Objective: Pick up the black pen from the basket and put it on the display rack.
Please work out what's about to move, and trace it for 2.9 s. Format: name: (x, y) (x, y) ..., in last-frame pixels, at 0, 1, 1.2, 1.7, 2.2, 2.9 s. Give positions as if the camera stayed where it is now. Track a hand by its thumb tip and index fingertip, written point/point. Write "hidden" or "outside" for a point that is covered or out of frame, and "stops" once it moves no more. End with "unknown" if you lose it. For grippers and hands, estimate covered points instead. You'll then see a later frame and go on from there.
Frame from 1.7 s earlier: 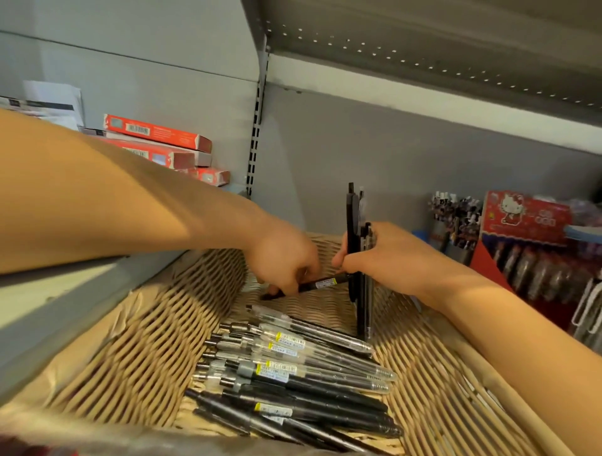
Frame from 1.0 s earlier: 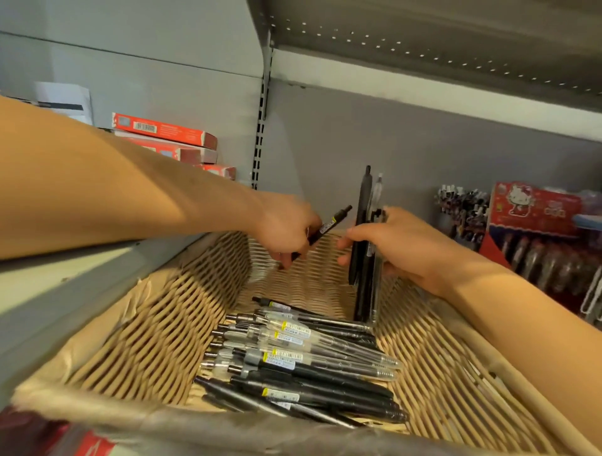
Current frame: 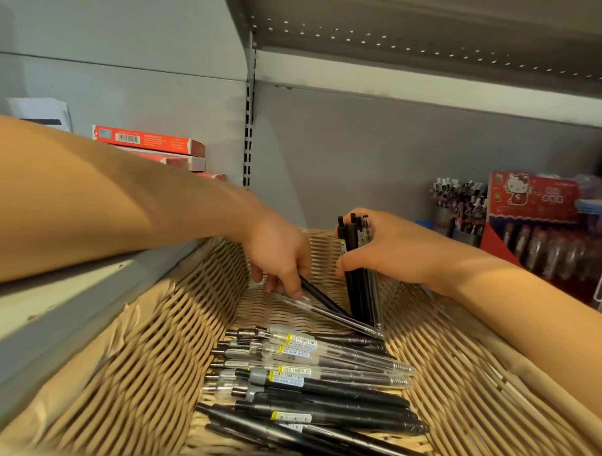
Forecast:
bunch of black and clear pens: (361, 273) (366, 273) (365, 271) (371, 260) (261, 79) outside
black pen: (318, 294) (340, 257) (341, 253) (348, 250) hidden hidden
left hand: (299, 294)/(291, 292) (337, 251)/(351, 222) (336, 249)/(346, 222) (363, 216)/(354, 210) outside outside/(1, 3)
right hand: (329, 266)/(330, 239) (333, 263)/(330, 248) (334, 259)/(328, 242) (345, 243)/(341, 229) (233, 43)/(224, 5) outside

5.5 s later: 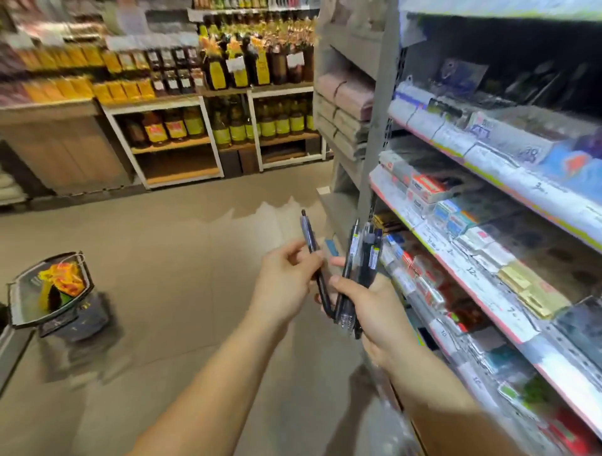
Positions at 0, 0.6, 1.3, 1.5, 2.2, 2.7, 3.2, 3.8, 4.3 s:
bunch of black and clear pens: (358, 277) outside outside outside outside outside outside outside outside
black pen: (316, 263) (359, 22) outside outside outside hidden hidden hidden hidden
left hand: (324, 246)/(330, 241) (371, 4)/outside outside outside outside outside outside outside outside
right hand: (330, 277)/(328, 260) (378, 10)/(376, 11) outside outside outside outside outside outside outside

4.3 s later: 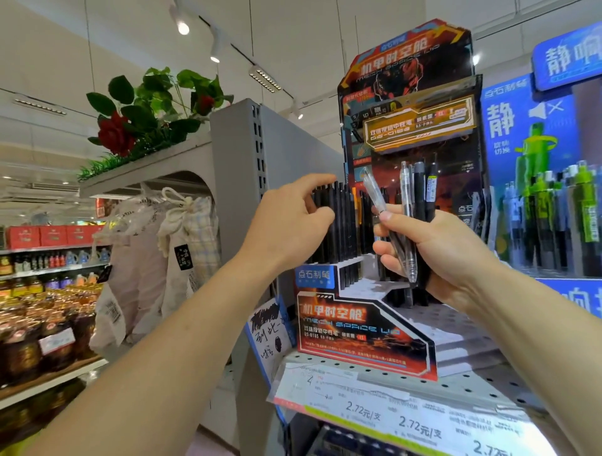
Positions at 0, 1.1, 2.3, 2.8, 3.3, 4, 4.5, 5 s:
bunch of black and clear pens: (410, 226) (416, 206) (427, 220) (418, 219) (459, 204) (449, 208) (434, 214) (409, 217)
clear pen: (386, 218) (382, 209) (377, 255) (382, 254) (387, 254) (387, 254) hidden hidden
clear pen: hidden hidden (413, 225) (390, 211) (388, 200) (404, 249) stops
left hand: (323, 203)/(337, 171) (374, 178)/(360, 159) (364, 211)/(362, 213) (377, 179)/(373, 197) (373, 159)/(382, 153) (384, 202)/(386, 181) (376, 234)/(376, 211) (382, 164)/(370, 151)
right hand: (377, 213)/(373, 207) (377, 207)/(370, 195) (414, 212)/(411, 214) (393, 212)/(390, 206) (443, 195)/(430, 184) (429, 201)/(425, 199) (415, 202)/(406, 202) (380, 214)/(367, 203)

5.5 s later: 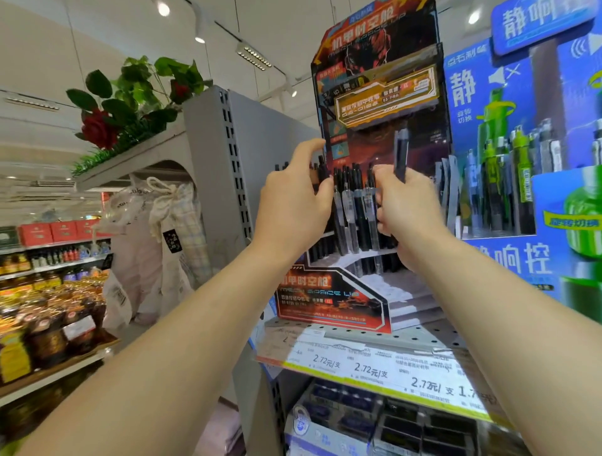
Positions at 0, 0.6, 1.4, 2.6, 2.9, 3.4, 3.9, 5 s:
bunch of black and clear pens: (400, 179) (372, 204) (381, 207) hidden hidden hidden hidden hidden
black pen: (328, 197) (336, 218) hidden hidden hidden hidden hidden hidden
black pen: hidden hidden hidden (334, 201) (333, 200) (344, 205) (348, 217) hidden
black pen with grey top: hidden hidden hidden (404, 203) (383, 209) (392, 217) (371, 208) (340, 204)
left hand: (330, 172)/(326, 140) (326, 203)/(338, 170) (325, 196)/(336, 186) (331, 165)/(325, 138) (329, 164)/(324, 150) (343, 161)/(340, 141) (349, 188)/(347, 173) (307, 255)/(276, 218)
right hand: (381, 165)/(370, 173) (358, 178)/(351, 186) (371, 180)/(347, 195) (391, 176)/(381, 178) (380, 184)/(369, 175) (388, 207)/(381, 185) (371, 196)/(378, 177) (336, 198)/(346, 139)

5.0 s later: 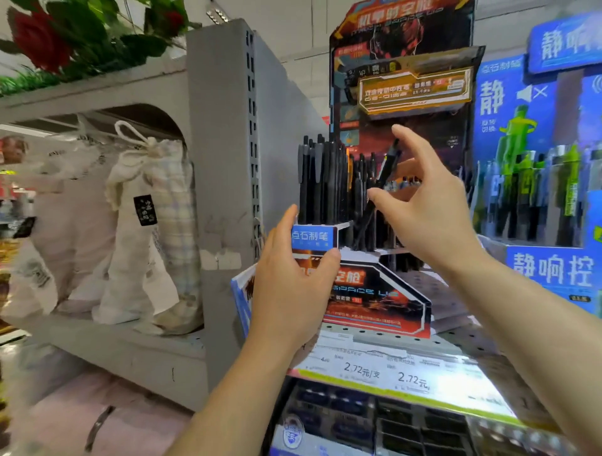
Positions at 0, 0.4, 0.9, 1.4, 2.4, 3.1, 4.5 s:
black pen with grey top: (376, 193) (371, 193) (353, 206) (365, 206) hidden hidden hidden
left hand: (332, 245)/(296, 198) (334, 247)/(303, 202) (331, 248)/(303, 202) (326, 255)/(301, 215) unknown
right hand: (368, 186)/(394, 121) (369, 180)/(378, 120) (351, 224)/(350, 160) (411, 268)/(408, 214) unknown

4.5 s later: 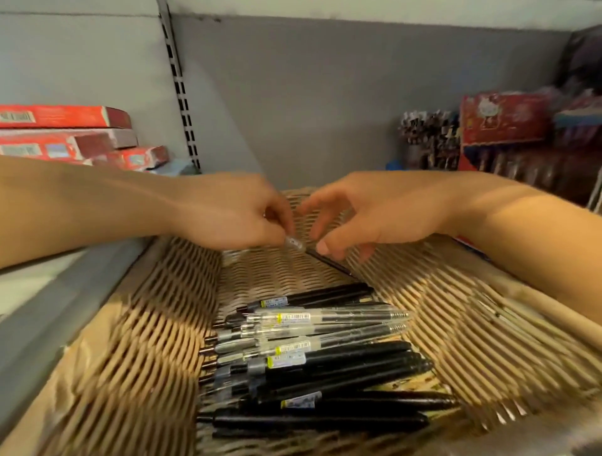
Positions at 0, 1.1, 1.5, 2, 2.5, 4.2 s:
translucent grey pen: (320, 257) (339, 234) (337, 226) (345, 222) (342, 231) (352, 234)
black pen with barcode label: (306, 297) (294, 277) (307, 224) (333, 219) (328, 231) (338, 228)
black pen: hidden hidden hidden (320, 300) (290, 284) (330, 226)
left hand: (290, 236)/(299, 240) (281, 282)/(276, 281) (310, 218)/(315, 195) (277, 302)/(269, 311) (264, 290)/(251, 292) (310, 199)/(320, 192)
right hand: (314, 246)/(287, 207) (303, 224)/(294, 229) (302, 219)/(298, 221) (310, 203)/(312, 212) (301, 230)/(314, 237) (308, 225)/(301, 229)

